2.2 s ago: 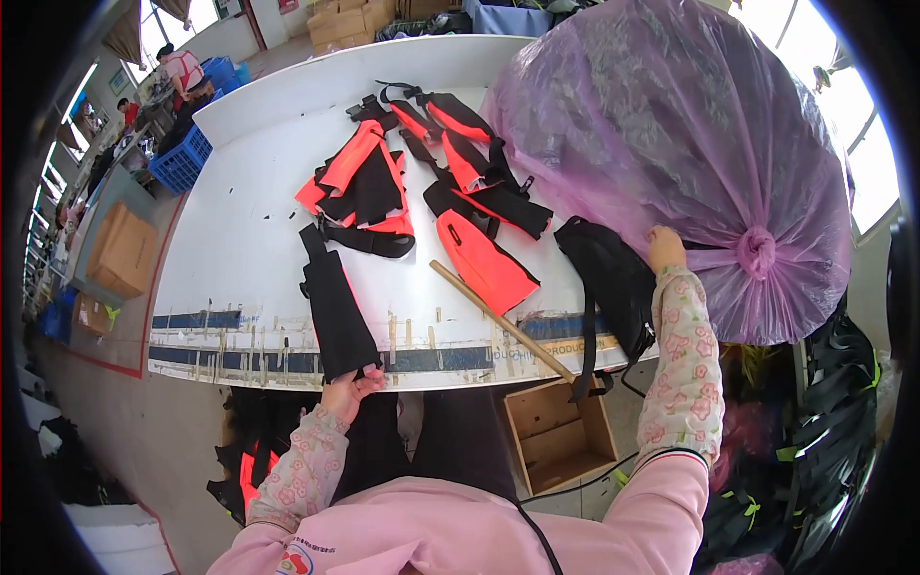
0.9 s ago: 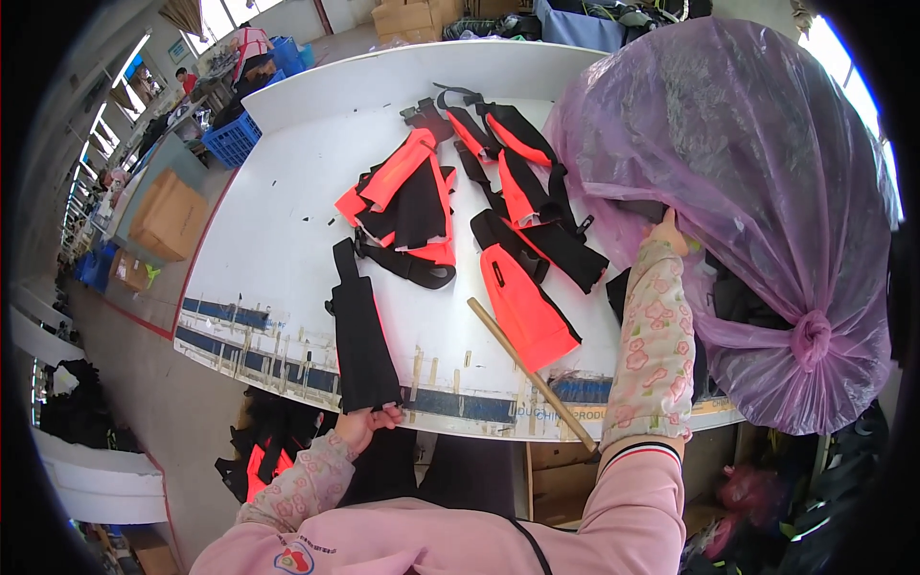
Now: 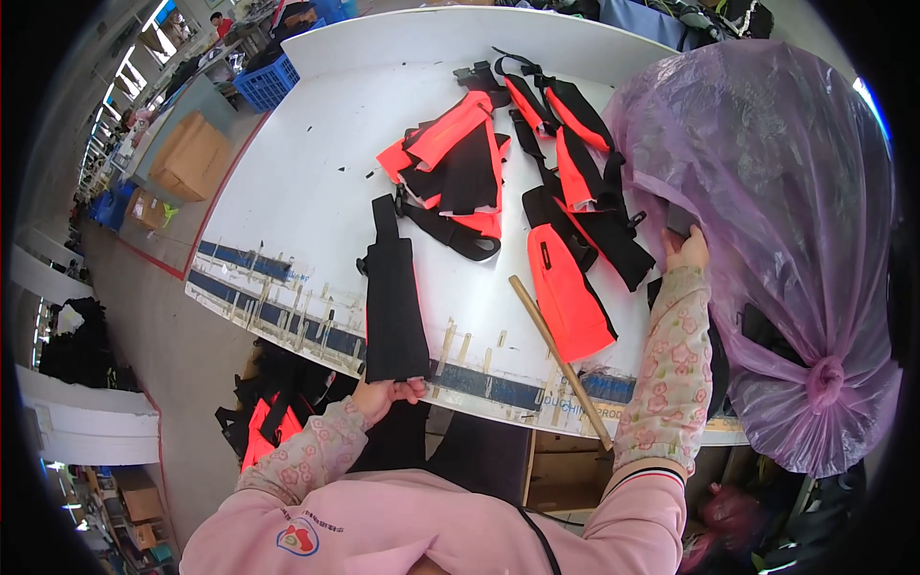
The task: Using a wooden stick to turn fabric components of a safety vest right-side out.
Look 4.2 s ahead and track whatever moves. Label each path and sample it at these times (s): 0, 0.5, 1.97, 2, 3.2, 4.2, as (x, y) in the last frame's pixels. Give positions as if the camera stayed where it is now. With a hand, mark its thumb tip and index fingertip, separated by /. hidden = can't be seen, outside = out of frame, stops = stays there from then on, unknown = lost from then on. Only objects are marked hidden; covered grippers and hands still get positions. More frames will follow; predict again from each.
black and orange fabric sleeve with strap: (394, 309) (414, 309) (452, 343) (453, 344) (441, 345) (424, 337)
gray foam pad: (677, 220) (447, 437) hidden hidden hidden hidden
left hand: (401, 362)/(416, 376) (426, 353)/(443, 348) (460, 397)/(469, 391) (460, 398)/(469, 391) (450, 394)/(461, 397) (421, 382)/(436, 388)
right hand: (693, 226)/(687, 230) (527, 490)/(500, 473) (455, 423)/(448, 404) (456, 423)/(450, 405) (434, 434)/(430, 418) (428, 407)/(423, 378)

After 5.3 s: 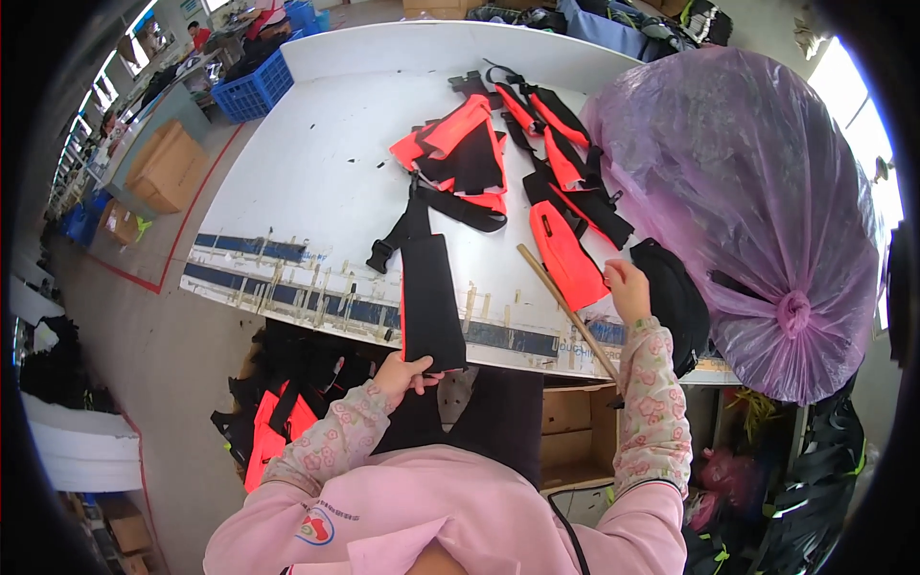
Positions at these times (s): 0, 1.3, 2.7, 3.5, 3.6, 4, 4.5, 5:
black and orange fabric sleeve with strap: (430, 302) (254, 397) (266, 450) (281, 394) stops
black and orange fabric sleeve with strap: (566, 256) (566, 256) (566, 256) (564, 252) (575, 255) (546, 181) (429, 313) (438, 282)
left hand: (432, 361)/(437, 364) (233, 396)/(223, 379) (276, 494)/(262, 480) (285, 421)/(271, 409) (264, 392)/(253, 382) (316, 328)/(329, 319) (406, 296)/(394, 291) (447, 256)/(433, 222)
right hand: (610, 270)/(609, 265) (502, 311)/(499, 298) (410, 357)/(408, 358) (563, 265)/(578, 225) (581, 253)/(596, 228) (563, 160)/(553, 127) (523, 327)/(516, 305) (458, 360)/(455, 313)

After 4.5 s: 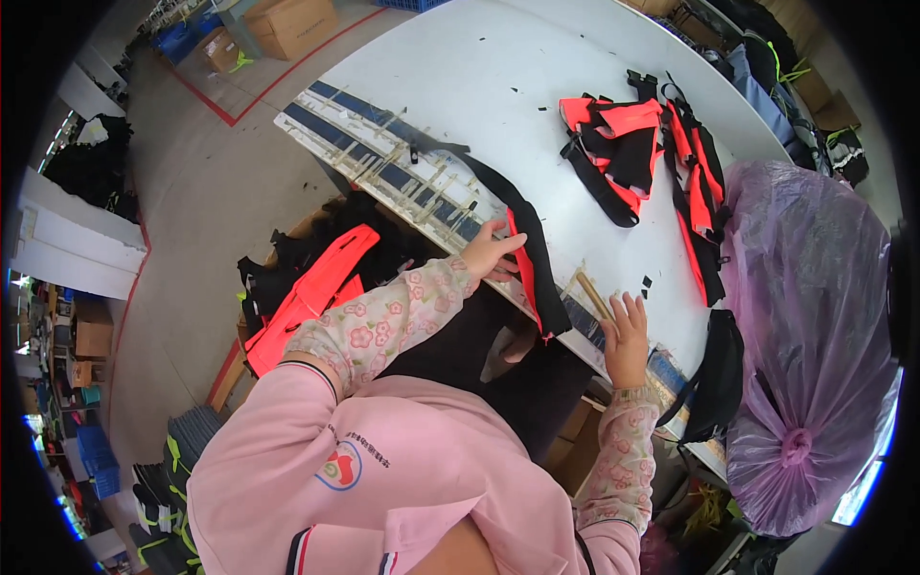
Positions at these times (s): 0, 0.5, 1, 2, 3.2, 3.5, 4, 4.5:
black and orange fabric sleeve with strap: (535, 266) (567, 246) (548, 254) (536, 272) (540, 278) (546, 285) stops
wooden stick: (602, 306) (602, 306) (602, 306) (602, 306) (660, 326) (663, 324) (569, 412) (551, 392)
left hand: (524, 240)/(506, 228) (577, 225)/(575, 187) (520, 313)/(516, 302) (511, 312)/(525, 318) (529, 316)/(534, 325) (536, 319)/(542, 330) (537, 323)/(546, 325) (539, 332)/(545, 336)
right hand: (609, 325)/(615, 302) (545, 324)/(567, 280) (541, 310)/(541, 289) (533, 331)/(545, 300) (657, 377)/(673, 364) (654, 390)/(661, 382) (589, 472)/(580, 478) (556, 439)/(547, 448)

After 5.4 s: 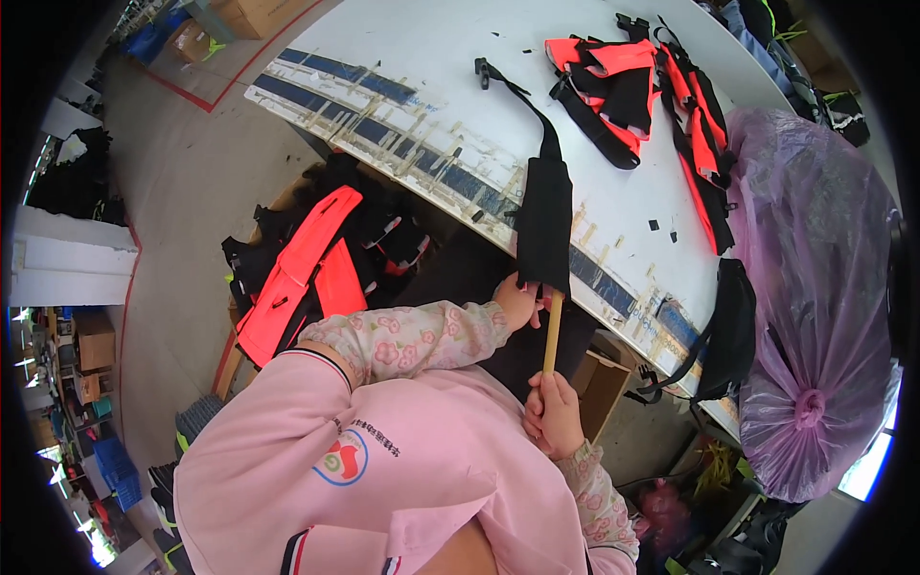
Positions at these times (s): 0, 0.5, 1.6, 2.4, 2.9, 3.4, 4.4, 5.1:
black and orange fabric sleeve with strap: (545, 224) (556, 231) (535, 191) (544, 196) (571, 191) (581, 201) (580, 225) (574, 224)
wooden stick: (553, 319) (548, 304) (668, 285) stops
gray foam pad: hidden hidden hidden (771, 307) (622, 313) (564, 268) (540, 295) hidden
left hand: (541, 281)/(549, 287) (541, 292)/(554, 285) (519, 241)/(523, 260) (532, 243)/(537, 250) (566, 240)/(575, 251) (569, 277)/(576, 269) (551, 267)/(562, 266) (556, 282)/(564, 289)
right hand: (548, 372)/(535, 381) (546, 314)/(532, 323) (766, 337)/(768, 324) (774, 356)/(793, 339) (628, 383)/(628, 343) (566, 296)/(576, 261) (560, 313)/(560, 279) (555, 298)/(563, 285)

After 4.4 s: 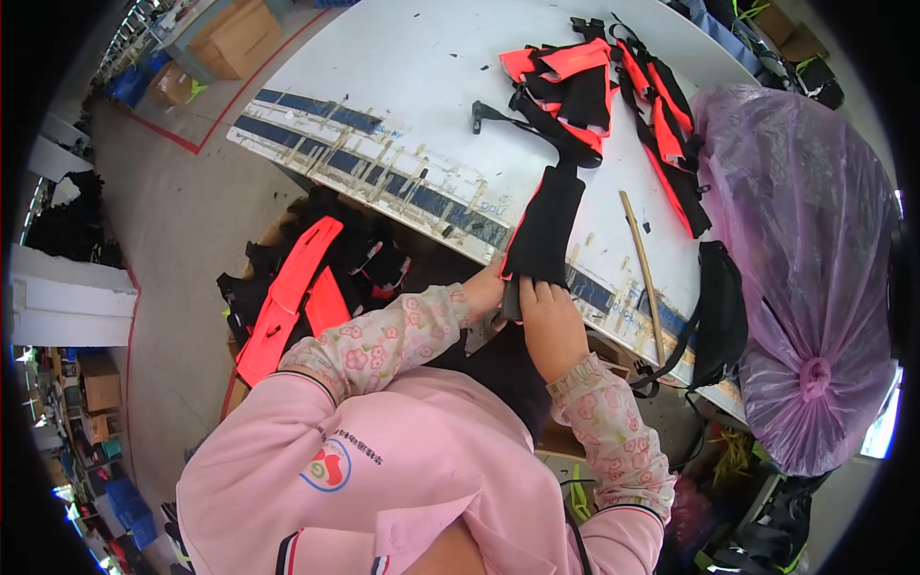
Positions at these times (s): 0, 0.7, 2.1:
left hand: (523, 272)/(535, 270) (529, 286)/(538, 292) (520, 294)/(524, 305)
right hand: (534, 315)/(529, 282) (531, 302)/(537, 288) (511, 297)/(508, 309)

